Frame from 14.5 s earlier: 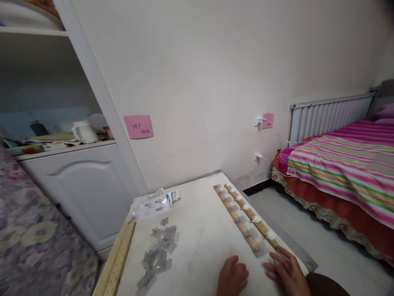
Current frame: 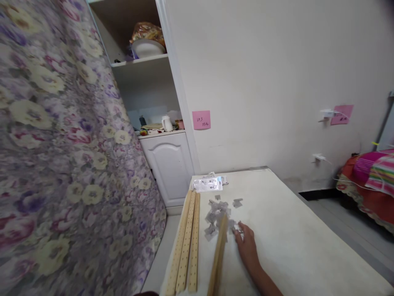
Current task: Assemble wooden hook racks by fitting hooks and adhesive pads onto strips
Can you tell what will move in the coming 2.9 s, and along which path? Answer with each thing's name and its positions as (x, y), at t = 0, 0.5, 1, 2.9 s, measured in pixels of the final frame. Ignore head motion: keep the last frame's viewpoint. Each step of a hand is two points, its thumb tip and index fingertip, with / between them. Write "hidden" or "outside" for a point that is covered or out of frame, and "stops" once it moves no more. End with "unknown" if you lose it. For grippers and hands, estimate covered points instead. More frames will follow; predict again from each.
right hand: (237, 230)/(238, 223) (236, 251)/(230, 240) (235, 252)/(230, 244) (232, 225)/(232, 220)

